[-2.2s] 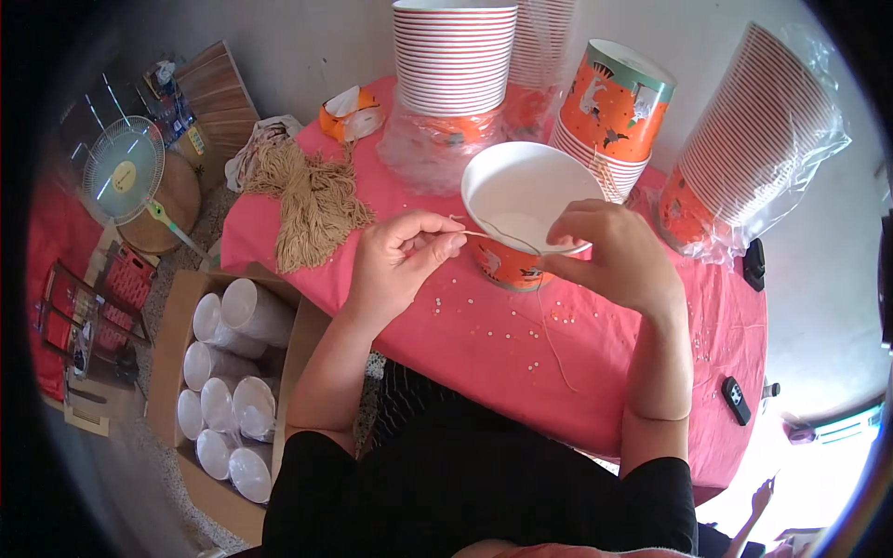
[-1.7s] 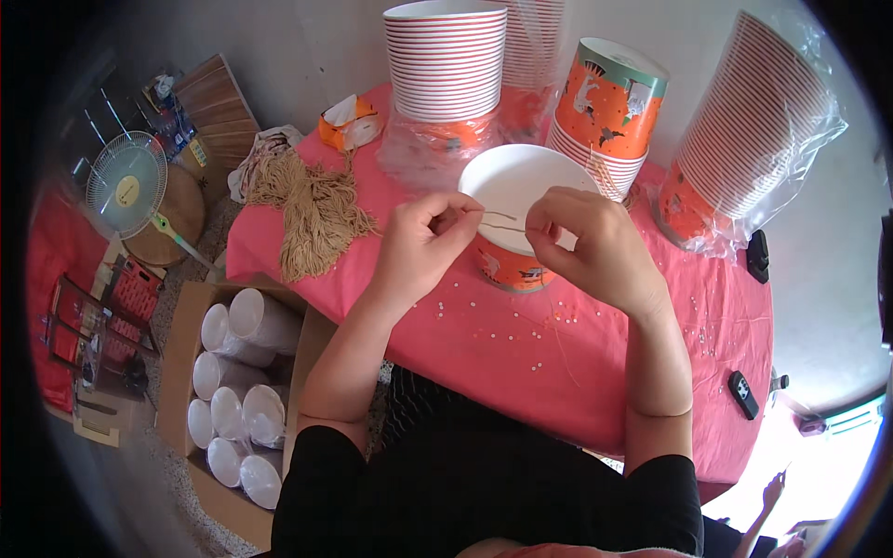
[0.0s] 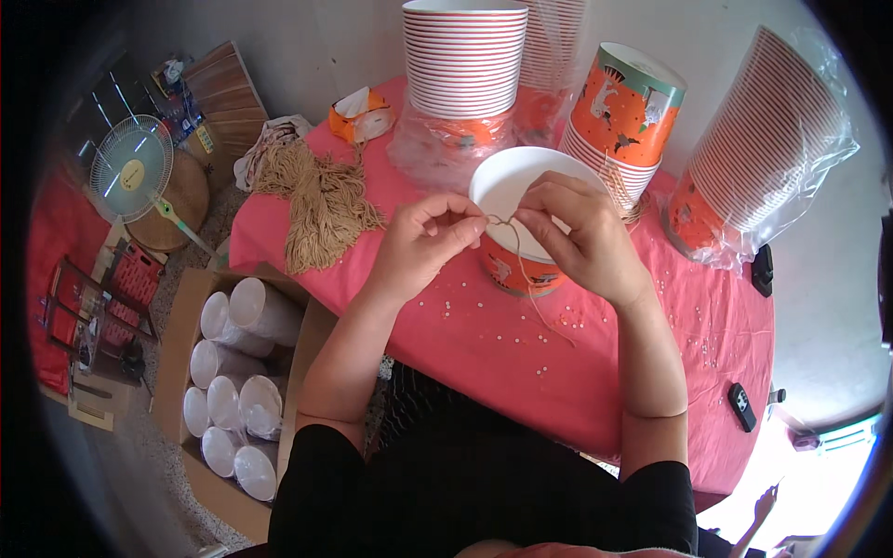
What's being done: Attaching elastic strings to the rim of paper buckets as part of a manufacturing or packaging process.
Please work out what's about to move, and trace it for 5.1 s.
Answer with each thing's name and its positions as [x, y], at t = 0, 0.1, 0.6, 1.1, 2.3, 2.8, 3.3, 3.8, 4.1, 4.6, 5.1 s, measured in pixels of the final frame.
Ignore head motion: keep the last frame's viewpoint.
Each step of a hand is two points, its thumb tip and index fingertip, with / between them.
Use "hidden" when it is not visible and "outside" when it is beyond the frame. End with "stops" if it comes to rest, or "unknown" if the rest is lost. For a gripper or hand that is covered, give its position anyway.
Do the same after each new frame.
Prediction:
tan string: [513, 234] [506, 238] [499, 243] [498, 243] [497, 259] [500, 260] [501, 247] [509, 220] [516, 218] [513, 223] [505, 230]
left hand: [480, 226]/[484, 217] [483, 229]/[487, 220] [483, 241]/[490, 229] [487, 238]/[487, 235] [474, 229]/[473, 223] [464, 228]/[474, 232] [477, 235]/[482, 229] [480, 233]/[483, 233] [483, 242]/[488, 243] [481, 226]/[479, 215] [490, 237]/[490, 229]
right hand: [527, 220]/[534, 211] [511, 223]/[516, 216] [502, 229]/[510, 222] [505, 229]/[506, 232] [501, 235]/[520, 226] [498, 245]/[501, 233] [502, 238]/[508, 229] [527, 220]/[537, 217] [533, 217]/[541, 212] [535, 226]/[538, 218] [533, 246]/[527, 222]

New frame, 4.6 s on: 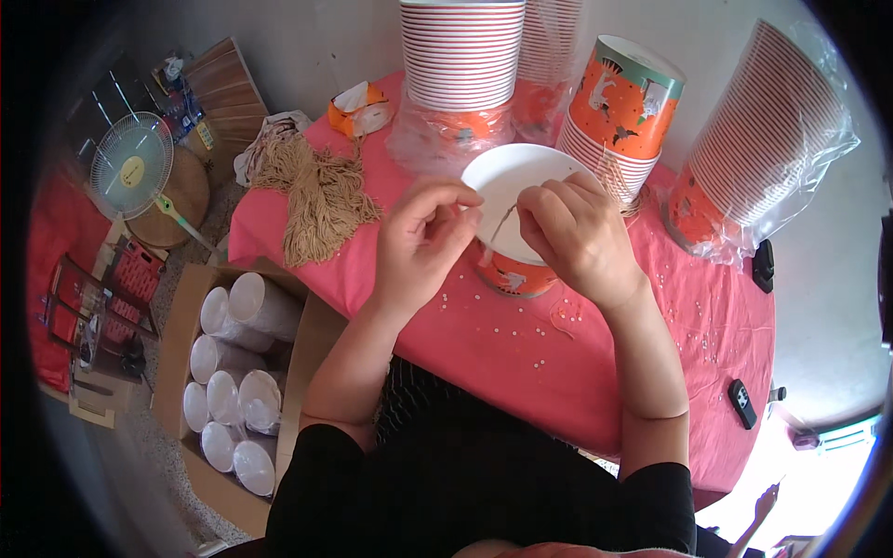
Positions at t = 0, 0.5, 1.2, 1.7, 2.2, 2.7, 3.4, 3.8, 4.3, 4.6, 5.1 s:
orange Halloween paper bucket: [525, 220] [525, 220] [525, 220] [525, 220] [525, 220] [525, 220] [525, 220] [525, 220] [525, 220] [525, 220] [528, 196]
tan string: [511, 212] [503, 219] [520, 211] [583, 183] [610, 172] [603, 169] [577, 187] [602, 174] [506, 195] [503, 213] [505, 212]
left hand: [479, 216]/[477, 205] [487, 227]/[487, 218] [472, 233]/[471, 225] [476, 243]/[477, 239] [516, 284]/[521, 249] [422, 140]/[422, 132] [537, 250]/[559, 225] [508, 249]/[532, 253] [504, 244]/[512, 251] [512, 241]/[518, 250] [535, 256]/[538, 228]
right hand: [533, 216]/[536, 207] [531, 236]/[524, 210] [555, 236]/[557, 215] [623, 193]/[633, 177] [640, 167]/[640, 158] [642, 185]/[646, 164] [598, 188]/[593, 178] [661, 141]/[653, 131] [565, 213]/[551, 172] [537, 247]/[522, 223] [583, 196]/[581, 195]

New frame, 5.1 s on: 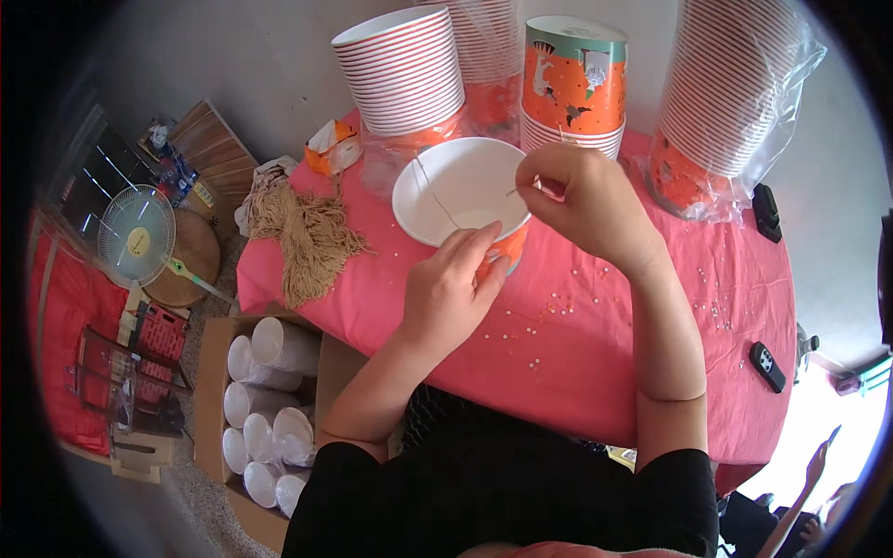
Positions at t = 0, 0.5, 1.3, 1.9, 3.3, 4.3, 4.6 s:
orange Halloween paper bucket: [466, 205] [494, 180] [512, 181] [506, 205] [522, 236] stops
tan string: [458, 223] [501, 185] [543, 188] [526, 203] [493, 234] [540, 235] [504, 236]
left hand: [501, 259]/[496, 231] [468, 270]/[469, 254] [463, 283]/[477, 268] [466, 278]/[464, 257] [425, 234]/[429, 223] [458, 232]/[462, 230] [495, 257]/[499, 249]
right hand: [532, 189]/[531, 189] [530, 226]/[529, 223] [516, 272]/[526, 269] [509, 286]/[505, 279] [511, 223]/[501, 209] [564, 218]/[552, 204] [519, 225]/[505, 215]

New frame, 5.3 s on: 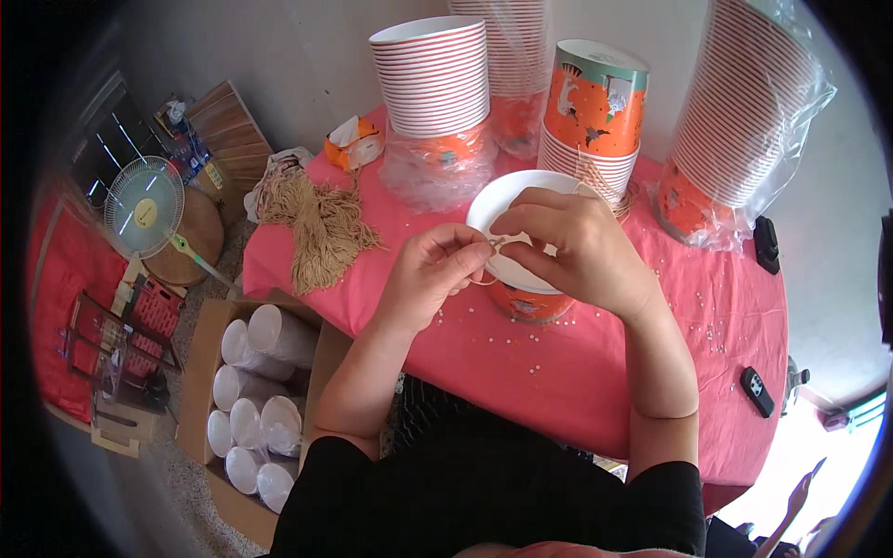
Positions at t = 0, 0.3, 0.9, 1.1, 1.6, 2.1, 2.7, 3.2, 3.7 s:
tan string: [500, 243] [507, 240] [493, 262] [494, 263] [490, 263] [486, 268] [475, 269] [469, 256] [473, 251]
left hand: [482, 249]/[489, 248] [484, 261]/[489, 253] [482, 268]/[488, 259] [482, 271]/[488, 260] [484, 269]/[480, 263] [474, 268]/[470, 259] [452, 258]/[456, 256] [453, 253]/[458, 254] [461, 259]/[468, 250]
right hand: [514, 250]/[508, 232] [532, 239]/[532, 226] [506, 258]/[510, 249] [503, 258]/[509, 249] [497, 260]/[493, 255] [478, 259]/[501, 284] [485, 264]/[478, 248] [484, 265]/[476, 246] [492, 261]/[492, 248]

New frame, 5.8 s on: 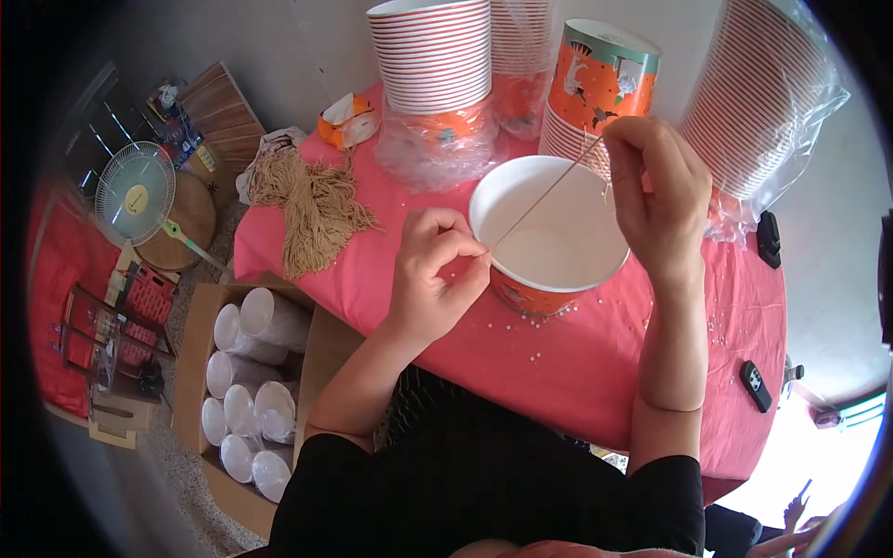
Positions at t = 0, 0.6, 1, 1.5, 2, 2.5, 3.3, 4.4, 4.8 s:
orange Halloween paper bucket: [547, 234] [547, 234] [542, 221] [531, 184] [556, 160] [618, 29] [613, 84] [602, 75] [602, 75]
tan string: [579, 158] [594, 161] [561, 173] [548, 143] [470, 154] [563, 122] [592, 155] stops
left hand: [485, 258]/[480, 252] [484, 250]/[495, 220] [477, 228]/[472, 205] [463, 150]/[473, 148] [480, 175]/[484, 174] [498, 193]/[500, 191] [499, 197]/[502, 194] [507, 203]/[507, 198] [509, 201]/[508, 197]
right hand: [604, 143]/[611, 138] [626, 151]/[626, 141] [624, 158]/[622, 151] [580, 229]/[576, 163] [620, 123]/[624, 95] outside [654, 48]/[651, 56] [472, 4]/outside [453, 4]/[446, 0]

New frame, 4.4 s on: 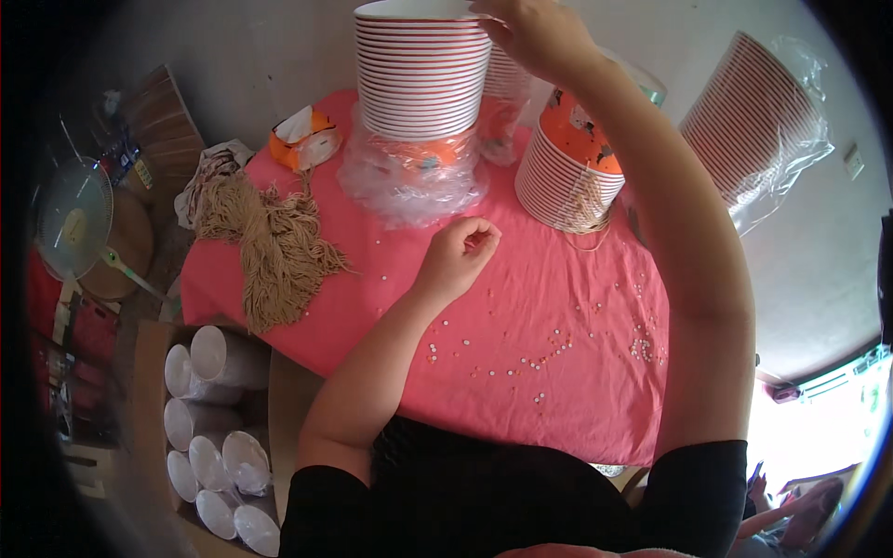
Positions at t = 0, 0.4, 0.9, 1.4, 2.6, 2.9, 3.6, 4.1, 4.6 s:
orange Halloween paper bucket: [423, 11] [417, 12] outside [523, 139] [522, 220] [521, 248] [524, 238] stops
left hand: [494, 240]/[493, 235] [496, 238]/[495, 233] [482, 225]/[479, 216] [441, 249]/[383, 141] [485, 234]/[458, 172] [440, 215]/[472, 211] [448, 216]/[466, 190] [476, 237]/[471, 188] [480, 241]/[475, 187]
right hand: [486, 20]/[479, 10] [462, 16]/[452, 11] outside [618, 196]/[621, 180] [588, 230]/[585, 216] [606, 251]/[607, 233] [595, 237]/[587, 220] [587, 243]/[577, 230] [576, 236]/[578, 237]

